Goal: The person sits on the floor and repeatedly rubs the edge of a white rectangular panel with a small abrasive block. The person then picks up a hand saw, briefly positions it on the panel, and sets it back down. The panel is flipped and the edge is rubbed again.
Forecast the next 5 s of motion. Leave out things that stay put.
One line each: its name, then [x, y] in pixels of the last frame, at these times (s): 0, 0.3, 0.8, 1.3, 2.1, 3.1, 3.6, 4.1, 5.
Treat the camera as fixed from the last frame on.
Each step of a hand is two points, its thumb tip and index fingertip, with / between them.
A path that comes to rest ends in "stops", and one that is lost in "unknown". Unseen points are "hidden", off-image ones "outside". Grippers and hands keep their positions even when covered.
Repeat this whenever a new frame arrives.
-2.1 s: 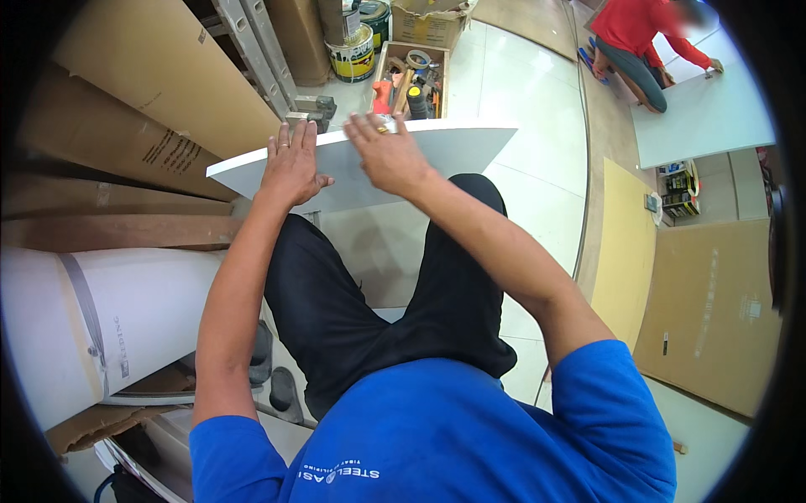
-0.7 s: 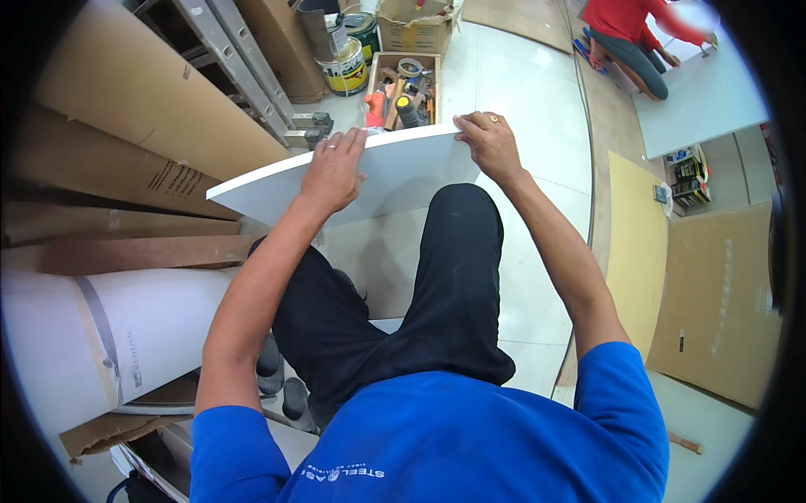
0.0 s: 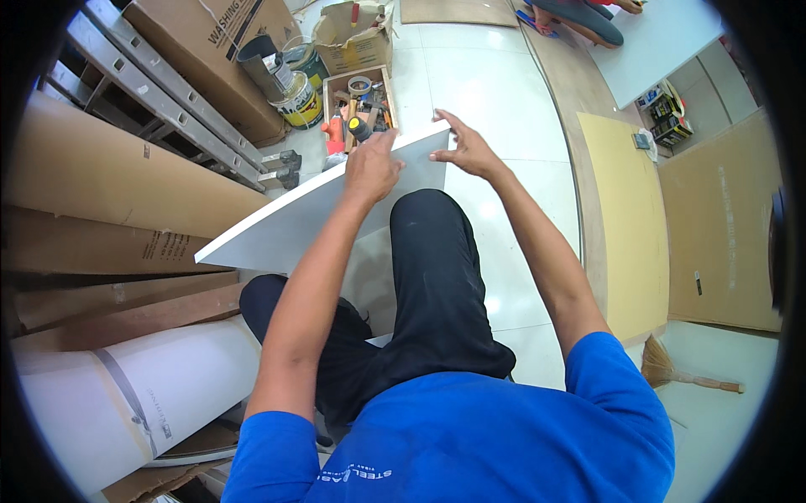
white rectangular panel: [330, 207] [342, 198] [345, 197] [341, 197] [323, 219] [321, 221] [312, 223] [313, 223] [320, 220]
left hand: [403, 159]/[394, 132] [319, 201]/[310, 176] [306, 191]/[301, 184] [286, 211]/[267, 176] [266, 240]/[256, 221] [245, 198]/[226, 184] [207, 247]/[211, 248] [210, 242]/[218, 247] [250, 221]/[248, 221]
right hand: [427, 159]/[436, 109] [428, 129]/[431, 120] [431, 116]/[429, 124] [460, 120]/[431, 125] [383, 170]/[375, 150] [379, 188]/[361, 156] [381, 183]/[363, 154] [380, 182]/[363, 152] [331, 174]/[342, 168]

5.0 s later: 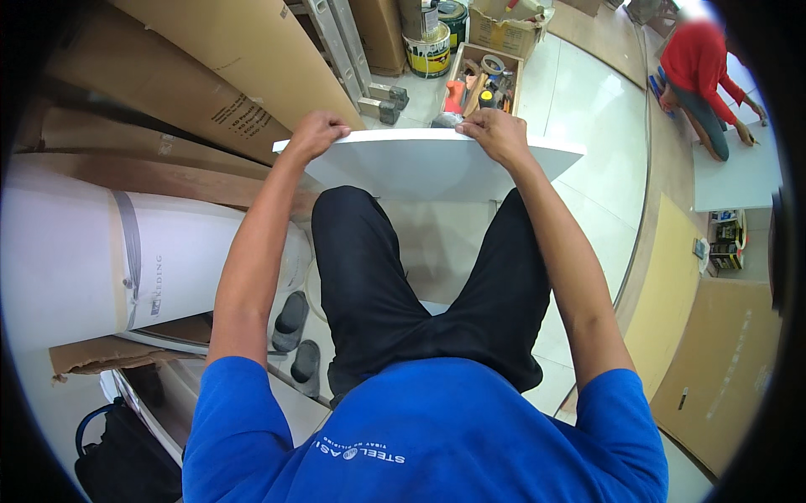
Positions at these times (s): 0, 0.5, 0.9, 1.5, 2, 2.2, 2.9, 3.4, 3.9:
white rectangular panel: [422, 163] [435, 164] [436, 163] [448, 159] [416, 158] [436, 162] [422, 164] [427, 164] [434, 162]
left hand: [350, 131]/[346, 131] [428, 125]/[421, 124] [431, 133]/[425, 125] [444, 144]/[453, 117] [469, 153]/[496, 127] [429, 156]/[452, 128] [380, 116]/[369, 131] [375, 122]/[362, 133] [396, 122]/[385, 122]
right hand: [457, 128]/[466, 128] [452, 131]/[460, 131] [474, 143]/[469, 128] [514, 141]/[511, 127] [512, 151]/[514, 118] [515, 154]/[520, 125] [393, 122]/[400, 109] [448, 125]/[456, 97] [540, 125]/[550, 109]

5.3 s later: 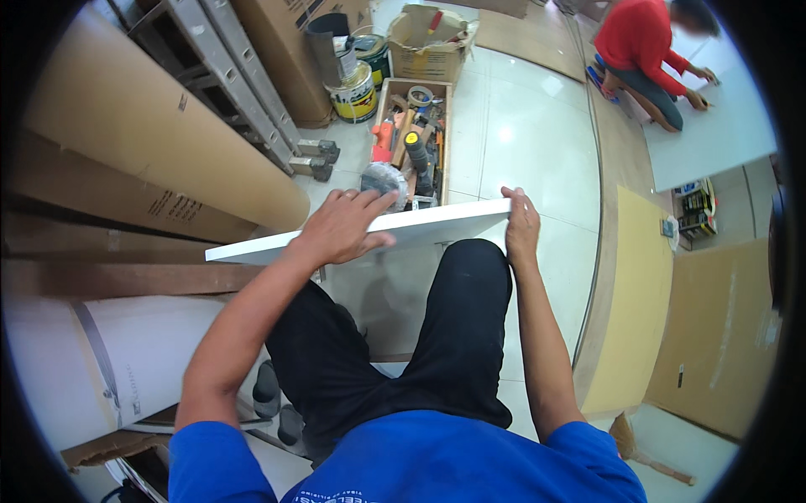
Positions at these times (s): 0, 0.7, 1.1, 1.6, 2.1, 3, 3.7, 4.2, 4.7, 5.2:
white rectangular panel: [384, 233] [373, 243] [377, 250] [375, 255] [373, 256] [373, 255] [378, 256] [377, 253] [379, 256] [367, 246]
clear plastic bag with dark contents: [383, 182] [383, 182] [387, 195] [376, 202] [386, 188] stops
rectangular wooden block: hidden [408, 182] [408, 182] [408, 182] [408, 182] [409, 187] [416, 158] [410, 115] [428, 156] [428, 156]
black and yellow power tool: [417, 153] [417, 153] [417, 153] [417, 153] [417, 153] [417, 153] [456, 168] [465, 166] stops
wooden-handled hammer: [403, 138] [403, 138] [403, 138] [403, 138] [402, 129] [409, 131] [395, 102] stops
left hand: [390, 233]/[394, 188] [347, 236]/[344, 221] [377, 203]/[404, 181] [373, 195]/[376, 182] [395, 163]/[385, 145] [408, 181]/[399, 178] [404, 220]/[424, 196] [402, 111]/[404, 111] [397, 200]/[417, 188] [405, 190]/[413, 183]
right hand: [519, 189]/[505, 190] [535, 195]/[507, 198] [530, 197]/[501, 204] [527, 196]/[499, 204] [528, 196]/[499, 206] [529, 197]/[499, 207] [529, 197]/[499, 206] [526, 198]/[498, 206] [524, 200]/[497, 209] [519, 195]/[495, 206]

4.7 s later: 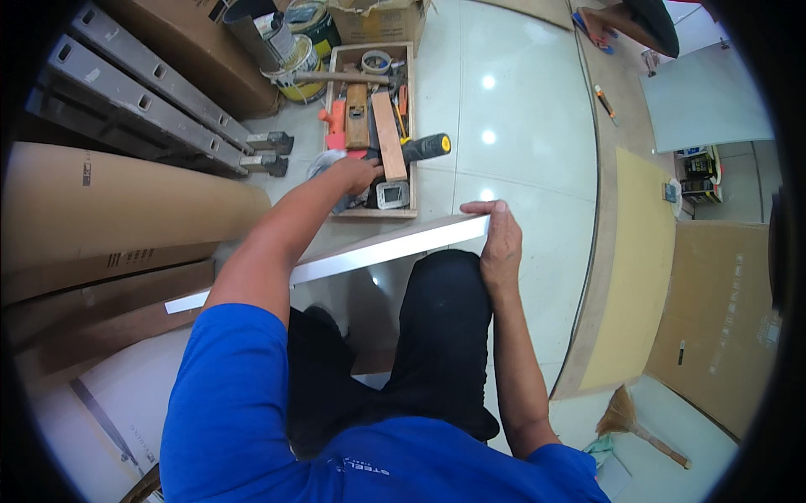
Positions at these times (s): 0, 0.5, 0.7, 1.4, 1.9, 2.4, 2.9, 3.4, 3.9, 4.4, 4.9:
white rectangular panel: [346, 258] [332, 251] [324, 246] [325, 246] [322, 263] stops
orange hand saw with black handle: hidden [371, 174] [354, 154] [280, 158] [341, 155] [356, 145] [383, 149] [387, 150] [389, 150] [382, 149] [326, 84]
left hand: [362, 186]/[384, 169] [365, 183]/[372, 173] [321, 180]/[323, 168] [227, 265]/[204, 248] [272, 259]/[245, 229] [272, 224]/[267, 199] [278, 238]/[266, 205] [269, 237]/[265, 194] [268, 233]/[268, 197] [269, 229]/[272, 198] [294, 169]/[307, 155]
right hand: [503, 202]/[471, 209] [497, 195]/[468, 204] [497, 193]/[464, 204] [516, 179]/[502, 167] [356, 147]/[340, 143] [363, 153]/[347, 141] [387, 144]/[365, 118] [383, 156]/[362, 118] [378, 155]/[359, 126] [371, 152]/[354, 129] [429, 177]/[443, 142]

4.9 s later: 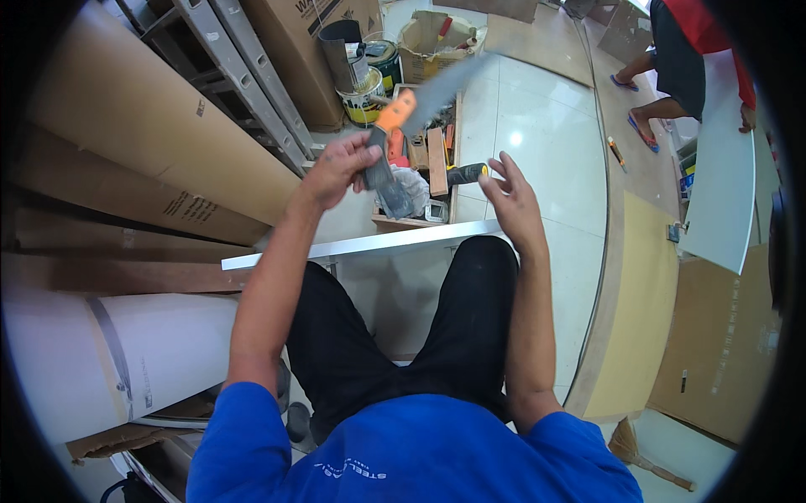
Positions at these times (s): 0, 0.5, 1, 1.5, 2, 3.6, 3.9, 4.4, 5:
white rectangular panel: [371, 245] [381, 243] [382, 238] [382, 240] [386, 238] stops
orange hand saw with black handle: [413, 103] [432, 139] [435, 152] stops
orange plastic-handled tool: [397, 142] [397, 142] [397, 142] [396, 140] [391, 144] [426, 134] stops
left hand: [385, 154]/[392, 150] [426, 181]/[424, 179] [396, 169]/[388, 159] [411, 178]/[399, 171] [395, 131]/[390, 126] [393, 185]/[393, 185] [398, 185]/[398, 181] [386, 169]/[386, 168] [421, 160]/[415, 158]
right hand: [480, 175]/[488, 158] [465, 219]/[469, 202] stops

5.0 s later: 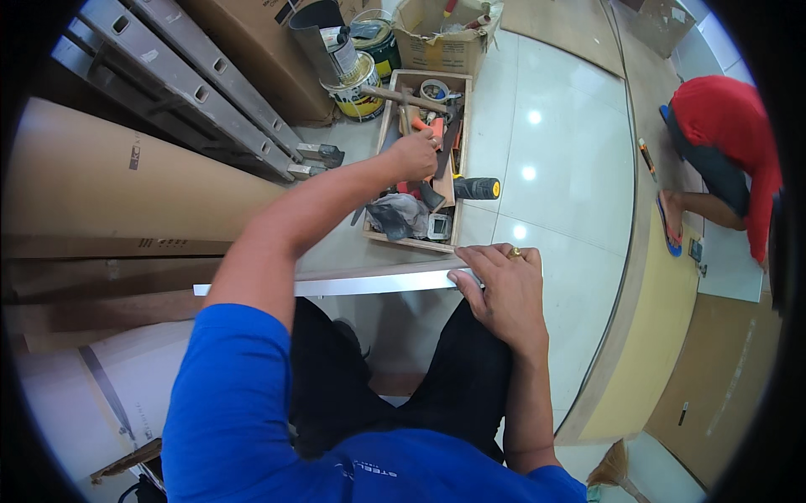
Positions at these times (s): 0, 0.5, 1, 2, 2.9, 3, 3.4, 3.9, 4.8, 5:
white rectangular panel: [363, 282] [364, 282] [341, 285] [355, 296] [355, 296] [355, 296] [355, 297] [328, 296] stops
pale orange hand saw with wooden handle: [385, 157] [383, 160] [354, 144] [342, 220] [514, 114] [509, 114] [538, 119] [433, 145] [404, 137] [396, 152]
left hand: [421, 167]/[414, 164] [373, 194]/[355, 178] [321, 173]/[316, 169] [191, 276]/[209, 254] [315, 218]/[325, 205] [328, 228]/[336, 215] [368, 264]/[366, 251] [385, 303]/[379, 282] stops
right hand: [454, 274]/[464, 251] [454, 275]/[463, 253] [455, 271]/[464, 252] [484, 199]/[482, 163] [592, 200]/[536, 200] [586, 200]/[532, 201] [587, 184]/[556, 189] [461, 179]/[486, 176] [404, 184]/[406, 165] [415, 176]/[413, 153]

